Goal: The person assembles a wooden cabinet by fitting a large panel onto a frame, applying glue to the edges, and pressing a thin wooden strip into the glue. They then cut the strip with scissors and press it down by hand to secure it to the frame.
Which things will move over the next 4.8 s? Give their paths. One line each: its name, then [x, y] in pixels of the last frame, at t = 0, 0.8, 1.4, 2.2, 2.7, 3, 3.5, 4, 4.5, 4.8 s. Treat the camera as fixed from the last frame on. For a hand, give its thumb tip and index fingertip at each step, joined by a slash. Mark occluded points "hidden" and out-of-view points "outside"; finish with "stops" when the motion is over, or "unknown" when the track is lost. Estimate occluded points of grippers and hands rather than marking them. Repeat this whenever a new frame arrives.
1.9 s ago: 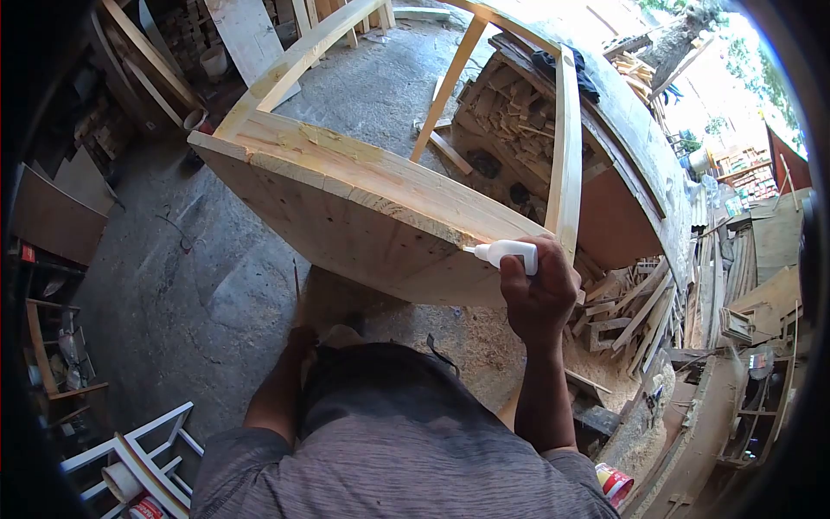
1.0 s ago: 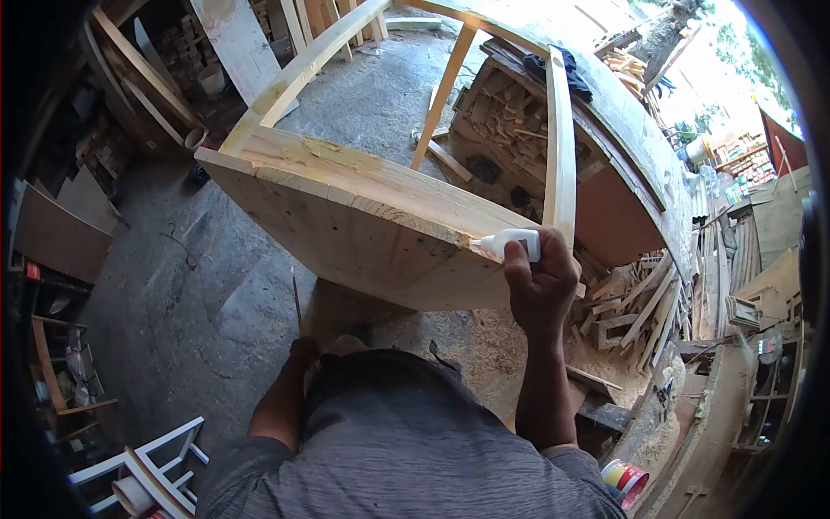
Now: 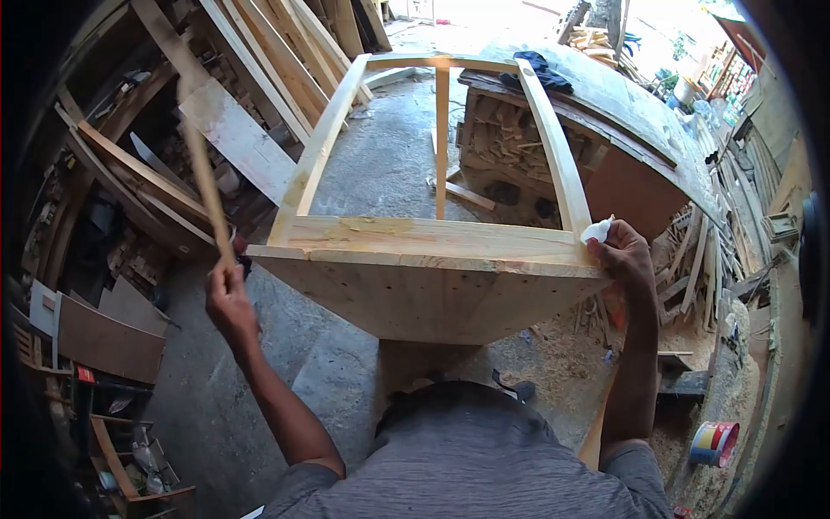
thin wooden strip: [205, 175] [374, 185] [248, 217] [247, 246] [365, 245] [350, 249] [332, 249] [329, 248] [351, 250] [357, 253]
red plastic bucket with colorful label: [713, 444] [713, 444] [707, 436] [241, 463] [216, 382] [201, 345] [202, 306] [202, 307] [210, 319] [215, 333]
left hand: [237, 269]/[228, 262] [275, 234]/[271, 232] [239, 339]/[237, 334] [203, 295]/[205, 290] [285, 242]/[295, 234] [286, 249]/[301, 241] [284, 250]/[302, 249] [283, 252]/[305, 251] [291, 260]/[312, 250] [292, 265]/[311, 251]
right hand: [593, 241]/[597, 232] [704, 425]/[709, 426] [701, 421]/[709, 414] outside/[268, 514] [228, 444]/[225, 435] [197, 398]/[197, 391] [179, 326]/[178, 321] [207, 355]/[211, 352] [240, 359]/[245, 360] [244, 374]/[250, 376]

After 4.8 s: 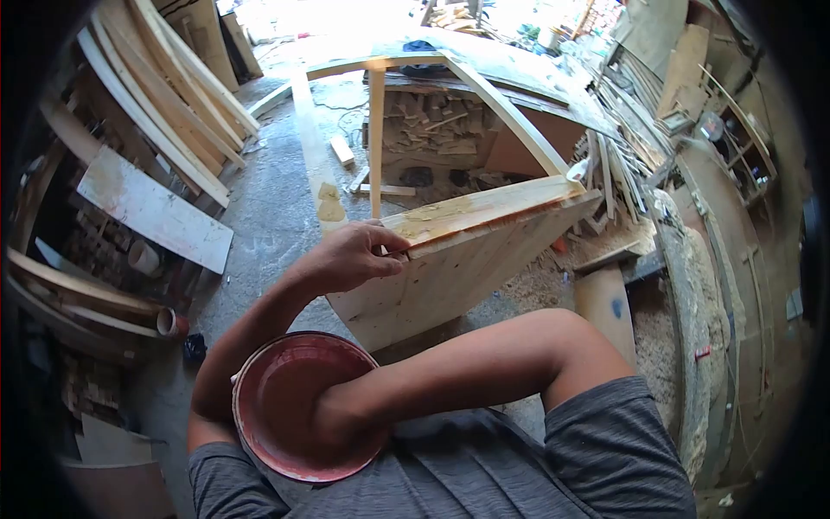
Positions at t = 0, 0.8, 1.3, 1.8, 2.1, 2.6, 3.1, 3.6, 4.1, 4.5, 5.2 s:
red plastic bucket with colorful label: [311, 407] [311, 394] stops
right hand: [346, 436]/[349, 435] [417, 251]/[415, 241] [409, 260]/[406, 244] [416, 265]/[405, 245] [420, 271]/[404, 246] [420, 269]/[414, 242] [419, 272]/[411, 247] [416, 272]/[406, 247] [416, 280]/[398, 248] [418, 275]/[405, 239] [421, 278]/[415, 240]

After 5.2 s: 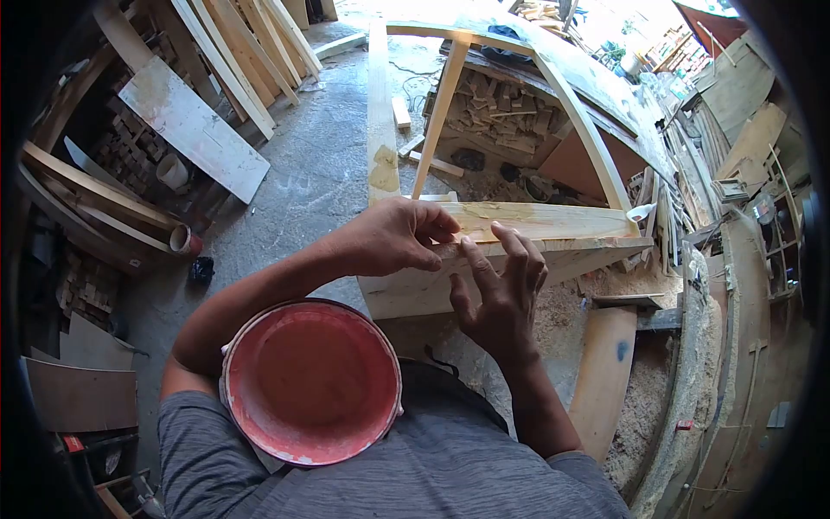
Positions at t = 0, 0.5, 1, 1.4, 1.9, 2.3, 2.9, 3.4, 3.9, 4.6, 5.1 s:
thin wooden strip: [534, 240] [510, 242] [513, 242] [513, 241] [517, 238] [531, 238] stops
right hand: [465, 281]/[472, 241] [423, 308]/[420, 279] [330, 400]/[328, 396] [311, 391]/[305, 384] [452, 272]/[451, 261] [464, 258]/[468, 242] [461, 276]/[463, 242] [458, 284]/[460, 243] [462, 291]/[458, 246] [460, 285]/[463, 246] [463, 289]/[468, 246]

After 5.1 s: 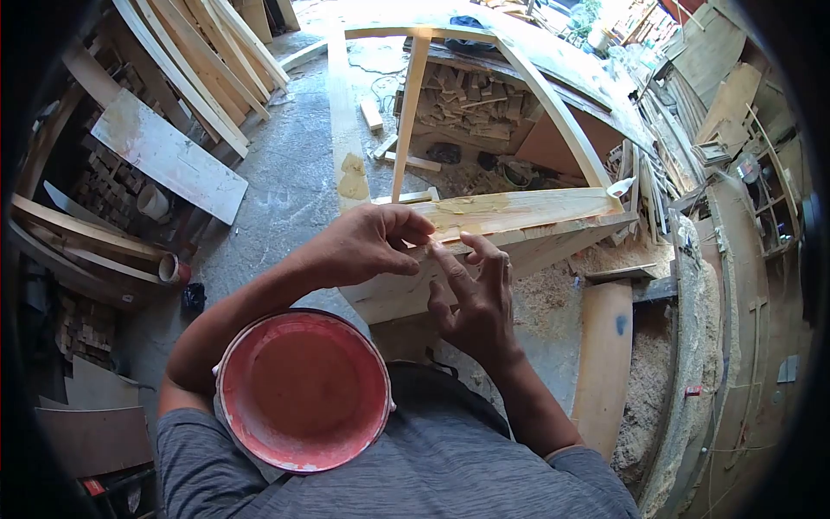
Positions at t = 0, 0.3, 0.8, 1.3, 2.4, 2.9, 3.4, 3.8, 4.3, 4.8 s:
left hand: [418, 272]/[429, 233] [419, 268]/[427, 234] [417, 269]/[429, 233] [418, 271]/[432, 233] [417, 271]/[429, 232] [417, 269]/[430, 233] [417, 270]/[428, 232] [419, 268]/[430, 231] [419, 268]/[430, 231] [415, 242]/[421, 230]
right hand: [444, 289]/[443, 246] [442, 280]/[439, 244] [443, 273]/[433, 251] [441, 272]/[436, 244] [441, 271]/[437, 240] [440, 272]/[435, 240] [458, 278]/[478, 239] [470, 316]/[486, 290] [432, 332]/[440, 324] [612, 248]/[611, 254]

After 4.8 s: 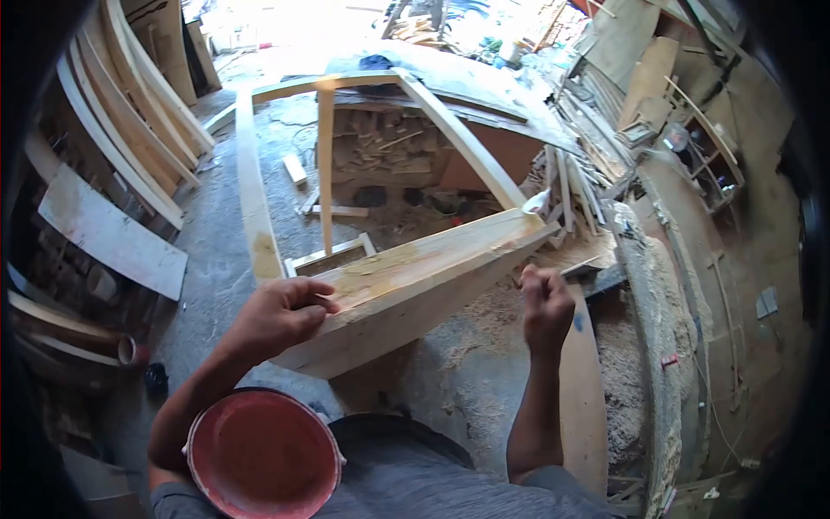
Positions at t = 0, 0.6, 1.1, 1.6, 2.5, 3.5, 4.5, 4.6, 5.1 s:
small white glue bottle: [534, 204] [537, 200] [407, 298] [377, 289] [368, 297] [371, 295] [361, 300] [364, 308] [373, 319]
thin wooden strip: [409, 285] [391, 287] [337, 196] [237, 244] stops
red plastic bucket with colorful label: [263, 455] [269, 463] [267, 463] [251, 477] [250, 476] [248, 473] stops
left hand: [324, 314]/[331, 299] [315, 302]/[313, 297] [270, 270]/[272, 261] [260, 310]/[264, 309] [267, 318]/[265, 310] stops
right hand: [527, 273]/[528, 278] [537, 197]/[537, 199] [416, 301]/[412, 281] [378, 288]/[381, 286] [367, 294]/[375, 293] [371, 293]/[373, 289] [357, 297]/[365, 285] [361, 311]/[369, 291] [376, 320]/[379, 302]

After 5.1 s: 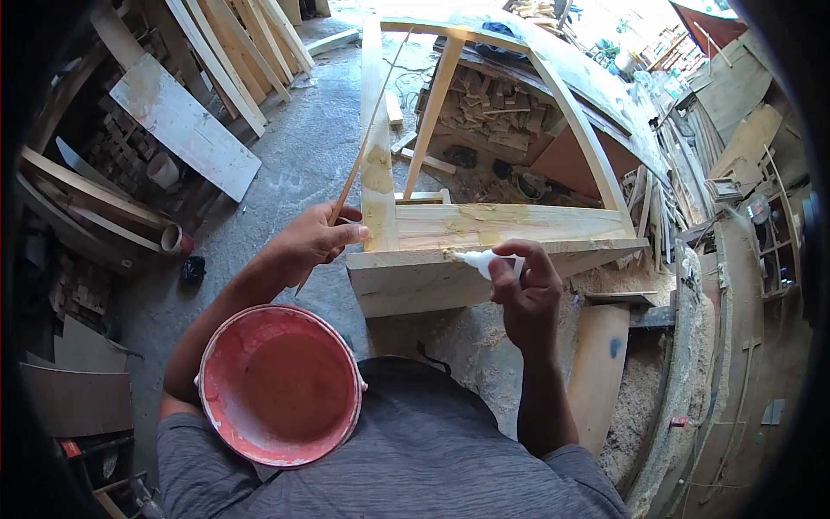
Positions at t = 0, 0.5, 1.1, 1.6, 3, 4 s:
small white glue bottle: [490, 263] [491, 236] [491, 228] [492, 231] [490, 233] hidden
right hand: [490, 265]/[497, 249] [491, 246]/[491, 228] [492, 229]/[493, 227] [490, 230]/[492, 230] [477, 237]/[495, 235] unknown

